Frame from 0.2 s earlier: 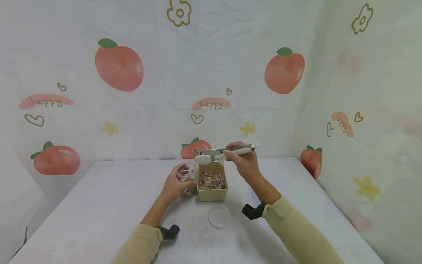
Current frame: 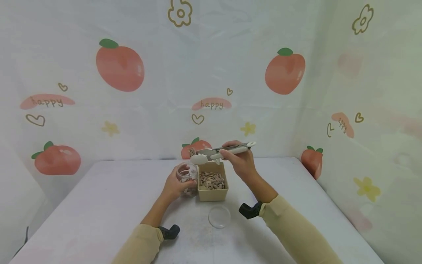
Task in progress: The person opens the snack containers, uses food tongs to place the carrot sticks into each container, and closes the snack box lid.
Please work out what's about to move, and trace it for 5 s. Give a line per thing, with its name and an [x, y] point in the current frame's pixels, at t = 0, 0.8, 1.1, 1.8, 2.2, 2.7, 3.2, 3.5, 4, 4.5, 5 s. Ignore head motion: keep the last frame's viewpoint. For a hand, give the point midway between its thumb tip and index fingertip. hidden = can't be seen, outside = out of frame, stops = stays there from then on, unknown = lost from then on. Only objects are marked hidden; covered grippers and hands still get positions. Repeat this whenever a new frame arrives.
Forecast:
white and metal food tongs: [222, 153] [208, 157] [208, 157] [209, 158] [209, 159] [209, 158] [223, 151] [231, 152] [233, 163] stops
bunch of pale snack sticks: [194, 154] [183, 161] [183, 161] [184, 163] [185, 168] [187, 177] hidden hidden hidden hidden hidden
right hand: [219, 149] [206, 154] [206, 155] [206, 157] [205, 158] [207, 156] [221, 149] [229, 150] [230, 161] [227, 163] [227, 165]

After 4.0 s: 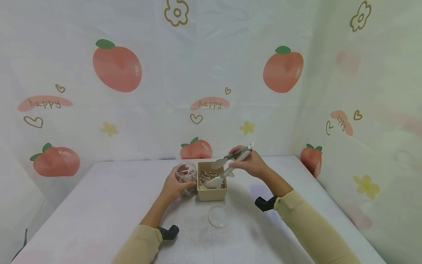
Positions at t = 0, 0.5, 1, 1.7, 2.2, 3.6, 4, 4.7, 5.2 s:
right hand: [228, 160] [226, 162] [226, 164] [224, 162] [223, 164] stops

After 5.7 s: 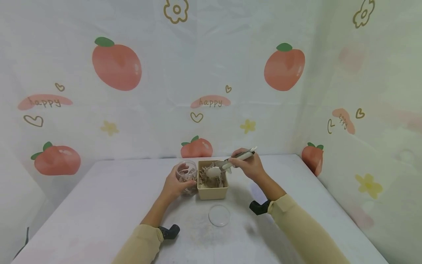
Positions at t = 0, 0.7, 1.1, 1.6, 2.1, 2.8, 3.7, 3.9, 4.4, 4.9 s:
white and metal food tongs: [231, 161] [232, 156] [232, 150] [219, 146] [208, 150] [206, 155] [209, 153] [211, 151] [216, 153] [219, 152]
bunch of pale snack sticks: [210, 172] [209, 165] [206, 159] [192, 155] [183, 161] [183, 165] [187, 175] [187, 175] hidden hidden
right hand: [229, 160] [230, 154] [230, 148] [218, 143] [206, 148] [205, 153] [208, 150] [210, 149] [212, 151] [217, 149]

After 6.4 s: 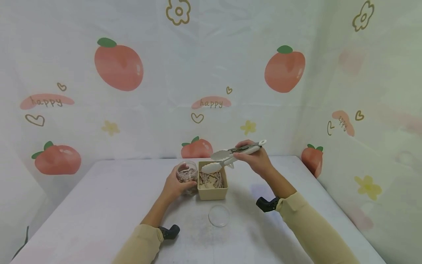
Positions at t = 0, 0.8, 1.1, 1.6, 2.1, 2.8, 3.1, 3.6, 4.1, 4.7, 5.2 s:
white and metal food tongs: [234, 154] [230, 161] [229, 161] [227, 161] [227, 161] [225, 162] [227, 160] [226, 164] [225, 164] stops
right hand: [233, 152] [227, 159] [225, 160] [225, 160] [225, 159] [223, 159] [226, 157] [224, 161] stops

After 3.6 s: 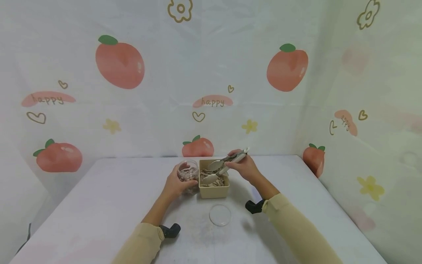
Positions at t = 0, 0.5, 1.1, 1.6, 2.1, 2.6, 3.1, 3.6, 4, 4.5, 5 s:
white and metal food tongs: [227, 163] [226, 163] [225, 163] [224, 165] [225, 165] [231, 157] [227, 146] [211, 148] [209, 151] [214, 147] [223, 145]
bunch of pale snack sticks: hidden hidden hidden [207, 175] [207, 174] [209, 165] [202, 155] [188, 161] [187, 166] [187, 171] [187, 171]
right hand: [225, 160] [225, 160] [223, 161] [223, 162] [223, 162] [231, 154] [226, 141] [210, 144] [208, 147] [214, 143] [223, 141]

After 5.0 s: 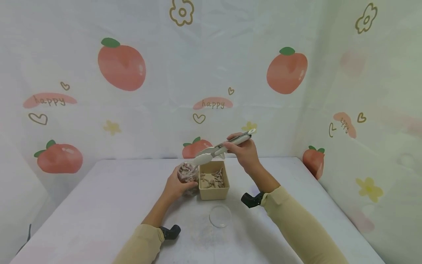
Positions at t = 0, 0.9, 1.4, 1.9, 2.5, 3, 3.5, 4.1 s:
white and metal food tongs: [223, 147] [212, 153] [207, 154] [221, 147] [231, 153] [231, 162] [228, 162] [227, 164]
right hand: [223, 142] [210, 150] [203, 151] [218, 144] [231, 149] [229, 158] [224, 159] [224, 161]

